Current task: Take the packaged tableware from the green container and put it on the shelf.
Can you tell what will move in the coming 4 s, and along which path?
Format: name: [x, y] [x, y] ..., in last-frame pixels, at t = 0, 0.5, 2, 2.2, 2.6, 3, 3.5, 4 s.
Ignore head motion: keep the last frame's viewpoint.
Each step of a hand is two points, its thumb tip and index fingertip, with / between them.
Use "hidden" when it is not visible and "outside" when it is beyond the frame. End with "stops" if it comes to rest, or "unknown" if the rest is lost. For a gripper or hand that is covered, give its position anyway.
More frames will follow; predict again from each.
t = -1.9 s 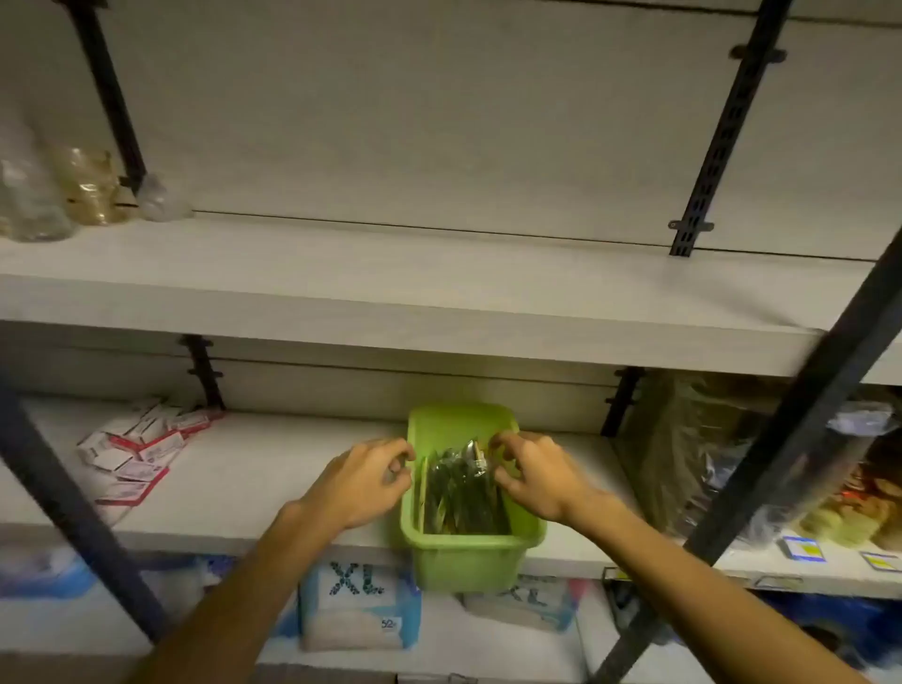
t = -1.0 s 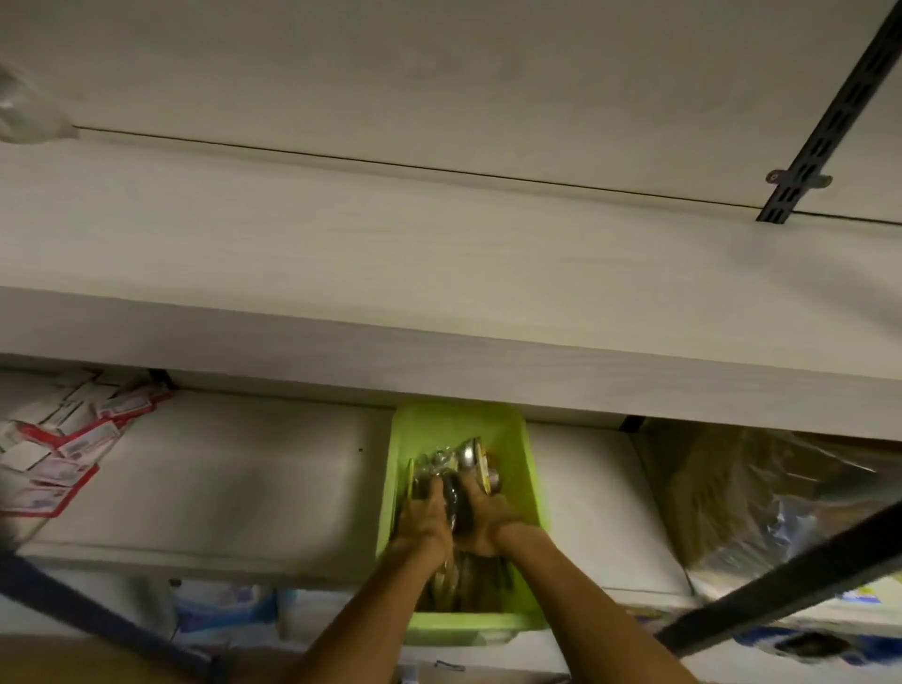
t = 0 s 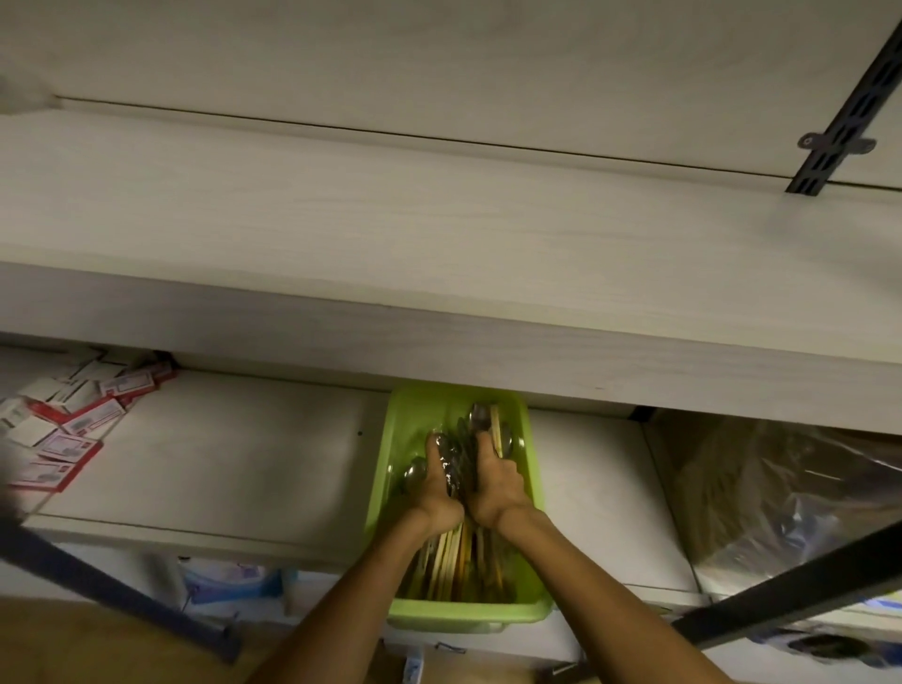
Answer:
bunch of wrapped spoons and pale chopsticks: [445, 487] [448, 484] [423, 471] [439, 467] [538, 527] outside outside outside
bunch of wrapped spoons and wooden chopsticks: [489, 458] [488, 456] [493, 463] [508, 473] [649, 555] outside outside outside
left hand: [460, 506]/[429, 433] [456, 507]/[445, 420] [456, 460]/[425, 393] [480, 459]/[445, 397] [579, 535]/[541, 424] outside/[856, 617] outside outside
right hand: [465, 489]/[474, 430] [467, 478]/[475, 419] [471, 449]/[501, 391] [486, 444]/[516, 389] [620, 530]/[639, 452] outside outside outside

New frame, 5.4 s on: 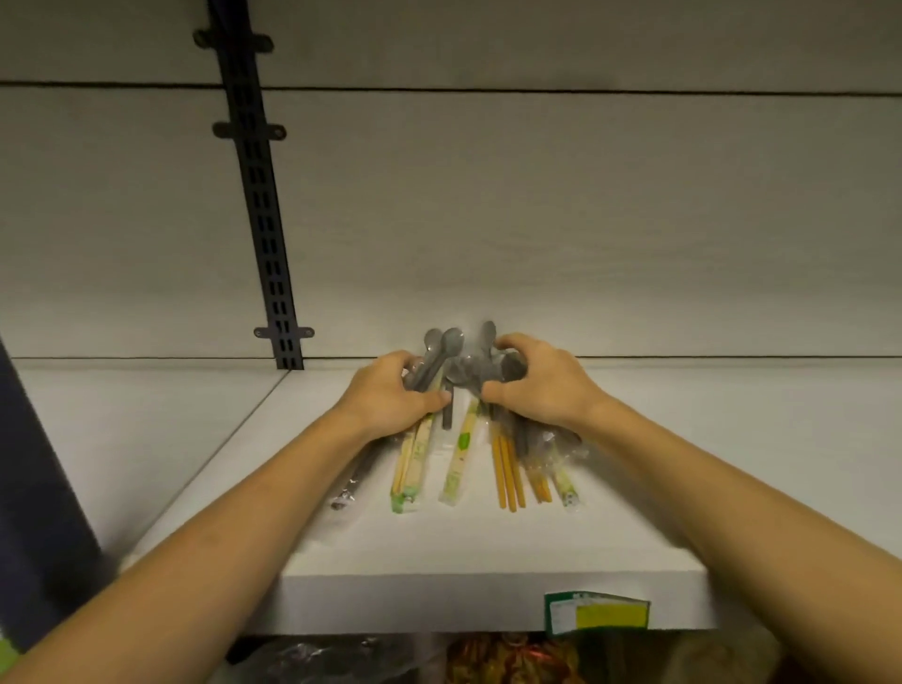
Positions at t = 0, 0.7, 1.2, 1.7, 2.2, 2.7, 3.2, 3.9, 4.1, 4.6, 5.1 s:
bunch of wrapped spoons and pale chopsticks: [411, 402] [383, 358] [367, 341] [353, 419] [376, 360] [448, 357] [437, 357] [451, 364] [446, 357] [385, 340] [385, 360]
bunch of wrapped spoons and wooden chopsticks: [519, 409] [537, 373] [548, 368] [553, 386] [571, 359] [570, 389] [575, 385] [584, 384] [575, 377] [537, 391] [471, 391]
left hand: [451, 388]/[430, 375] [402, 340]/[409, 339] [380, 336]/[386, 347] [388, 425]/[349, 407] [388, 354]/[372, 346] [470, 403]/[440, 359] [466, 387]/[432, 347] [454, 405]/[429, 368] [452, 381]/[429, 351] [385, 366]/[375, 348] [426, 409]/[382, 372]
right hand: [479, 384]/[490, 337] [510, 344]/[516, 321] [529, 337]/[527, 312] [523, 348]/[522, 343] [539, 334]/[540, 311] [513, 382]/[530, 346] [534, 387]/[548, 343] [542, 388]/[564, 363] [519, 372]/[543, 345] [500, 407]/[525, 364] [443, 412]/[467, 345]

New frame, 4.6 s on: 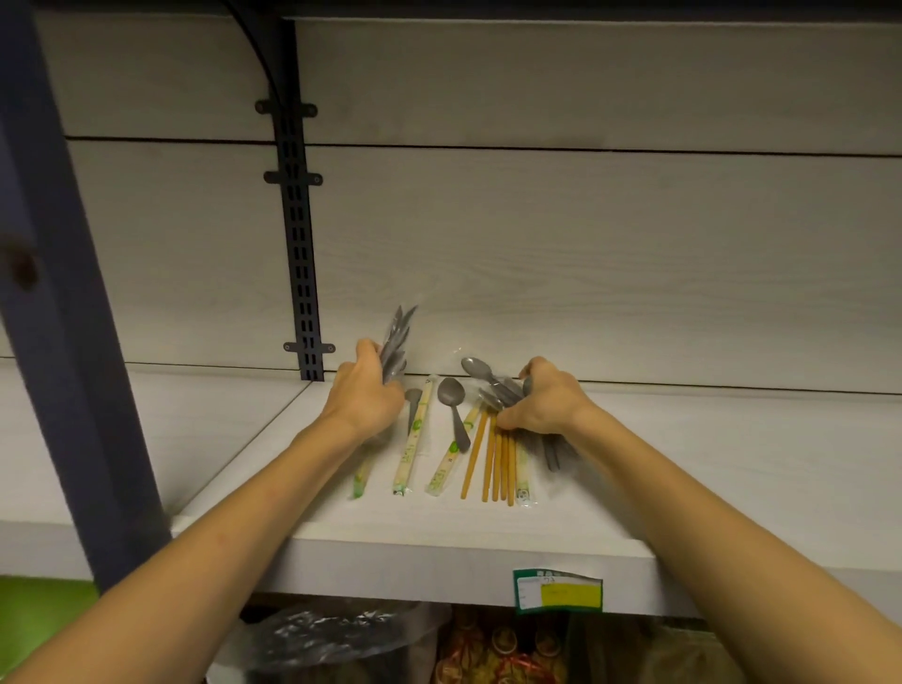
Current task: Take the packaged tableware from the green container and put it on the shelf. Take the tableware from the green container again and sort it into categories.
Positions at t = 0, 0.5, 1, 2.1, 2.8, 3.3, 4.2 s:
bunch of wrapped spoons and pale chopsticks: [393, 353] [393, 370] [392, 370] [540, 322] outside outside outside
bunch of wrapped spoons and wooden chopsticks: [519, 402] [462, 398] [453, 394] [695, 379] outside outside outside
left hand: [394, 378]/[386, 362] [428, 418]/[392, 384] [415, 414]/[387, 380] [562, 338]/[533, 313] outside [898, 436]/[822, 385] [676, 516]/[636, 460]
right hand: [494, 419]/[518, 383] [443, 421]/[467, 364] [451, 429]/[467, 367] [645, 379]/[671, 318] outside outside [792, 469]/[753, 402]

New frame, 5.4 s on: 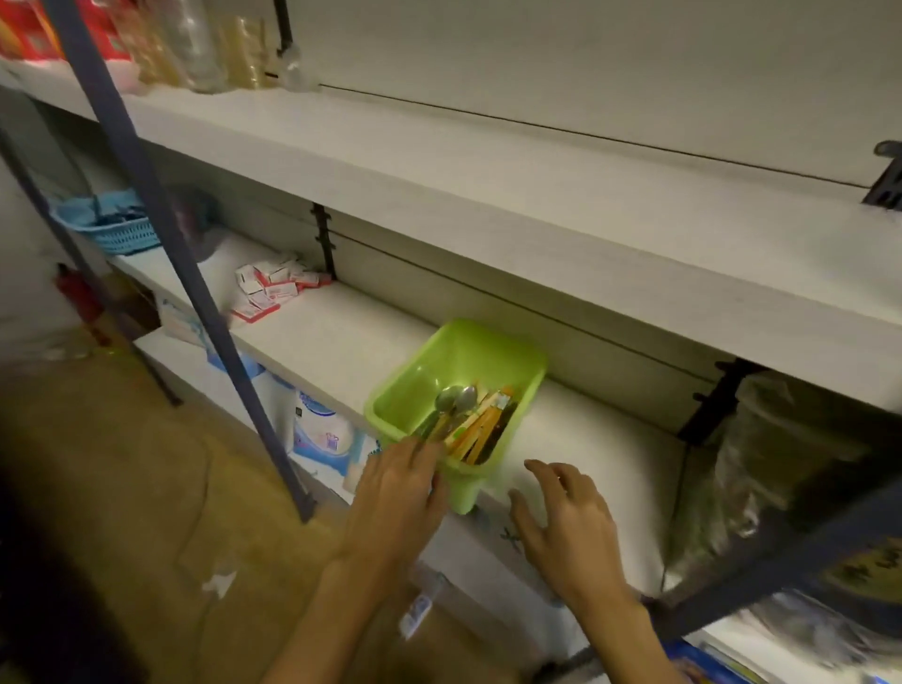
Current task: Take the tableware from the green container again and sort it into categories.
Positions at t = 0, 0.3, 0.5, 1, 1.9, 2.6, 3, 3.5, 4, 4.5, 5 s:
small bunch of wrapped spoons and chopsticks: [448, 409] [448, 409] [450, 399] [453, 402] [458, 403] [459, 396] [462, 378] [463, 359] [543, 480] outside hidden
bundle of wooden chopsticks: [482, 426] [482, 426] [482, 426] [475, 420] [483, 405] [480, 406] [478, 388] [475, 362] [567, 590] hidden hidden
left hand: [440, 476]/[441, 464] [455, 397]/[466, 375] [450, 404]/[464, 384] [437, 425]/[454, 393] [452, 438]/[450, 387] [450, 401]/[465, 377] [459, 386]/[472, 357] [461, 367]/[479, 345] [526, 495]/[563, 462] outside unknown
right hand: [514, 497]/[527, 478] [497, 413]/[504, 391] [468, 388]/[477, 359] [457, 437]/[486, 411] [456, 422]/[487, 405] [472, 417]/[495, 396] [469, 392]/[496, 370] [485, 360]/[522, 332] [568, 565]/[624, 520] outside unknown

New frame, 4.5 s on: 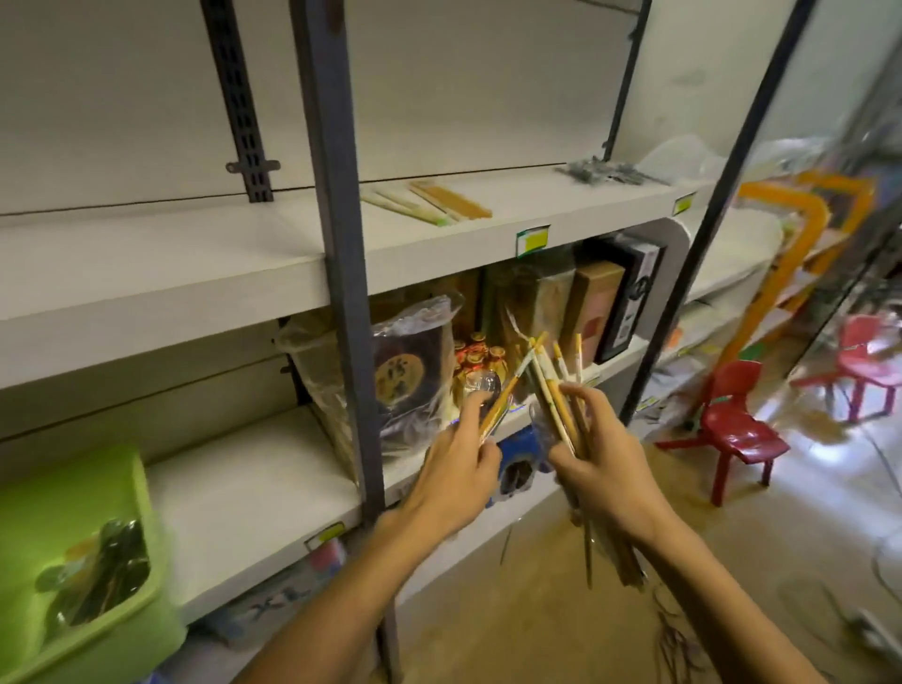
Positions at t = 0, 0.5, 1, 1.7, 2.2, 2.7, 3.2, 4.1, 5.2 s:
small bunch of wrapped spoons and chopsticks: [482, 409] [528, 198] [462, 157] [453, 159] [450, 165] [453, 166] [444, 160] [470, 144] [475, 112]
bundle of wooden chopsticks: [578, 444] [609, 186] [526, 157] [509, 166] [504, 179] [493, 195] stops
pair of small metal spoons: hidden [572, 170] [489, 152] hidden hidden [472, 146] [475, 146] [479, 176] [523, 145]
left hand: [493, 435]/[500, 387] [547, 204]/[536, 170] [468, 165]/[449, 140] [444, 180]/[428, 153] [447, 190]/[427, 153] [443, 179]/[434, 156] [427, 172]/[416, 146] [456, 162]/[448, 131] [453, 103]/[443, 74]
right hand: [550, 443]/[553, 387] [583, 185]/[596, 141] [495, 156]/[497, 127] [476, 175]/[467, 149] [470, 187]/[459, 159] [473, 161]/[463, 152] [480, 153]/[476, 129] [463, 159]/[464, 164] [537, 152]/[525, 137]

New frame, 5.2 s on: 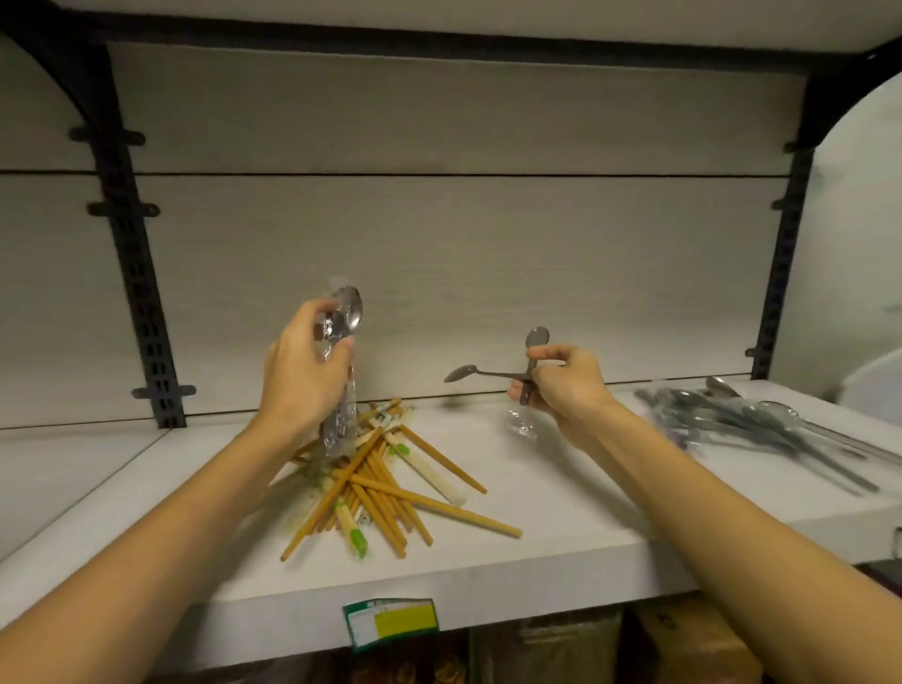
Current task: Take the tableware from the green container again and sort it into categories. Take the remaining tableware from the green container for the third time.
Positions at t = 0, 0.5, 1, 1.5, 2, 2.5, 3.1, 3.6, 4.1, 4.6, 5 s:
small bunch of wrapped spoons and chopsticks: [338, 360] [646, 393] [672, 436] [682, 441] hidden hidden hidden hidden hidden hidden hidden
pair of small metal spoons: [524, 374] [760, 354] [745, 390] hidden hidden hidden hidden hidden hidden hidden hidden
left hand: [349, 336]/[341, 299] [646, 385]/[642, 361] [675, 404]/[638, 380] [572, 449]/[536, 413] outside outside outside outside outside outside outside
right hand: [546, 387]/[531, 362] [781, 361]/[756, 334] [746, 388]/[725, 362] [648, 413]/[625, 367] outside outside outside outside outside outside outside

